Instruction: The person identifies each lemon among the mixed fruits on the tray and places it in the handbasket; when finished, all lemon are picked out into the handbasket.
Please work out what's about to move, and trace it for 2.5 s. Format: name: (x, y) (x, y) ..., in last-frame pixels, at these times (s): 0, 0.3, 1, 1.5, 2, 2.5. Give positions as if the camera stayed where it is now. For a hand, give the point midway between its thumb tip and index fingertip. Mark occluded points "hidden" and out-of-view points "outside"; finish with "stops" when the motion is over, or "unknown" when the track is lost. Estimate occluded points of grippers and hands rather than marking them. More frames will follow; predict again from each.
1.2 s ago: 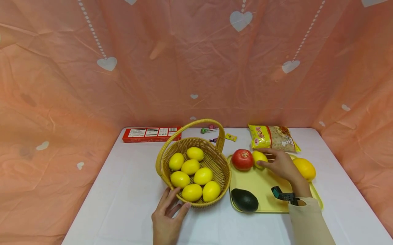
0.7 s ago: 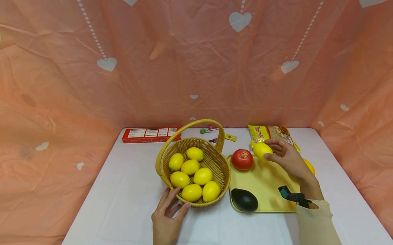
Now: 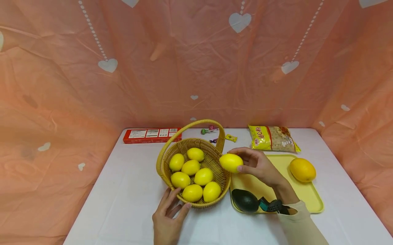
yellow lemon: (231, 163) (223, 171) (218, 175) stops
right hand: (232, 160) (222, 169) (213, 176) (214, 178) (213, 179) (215, 171)

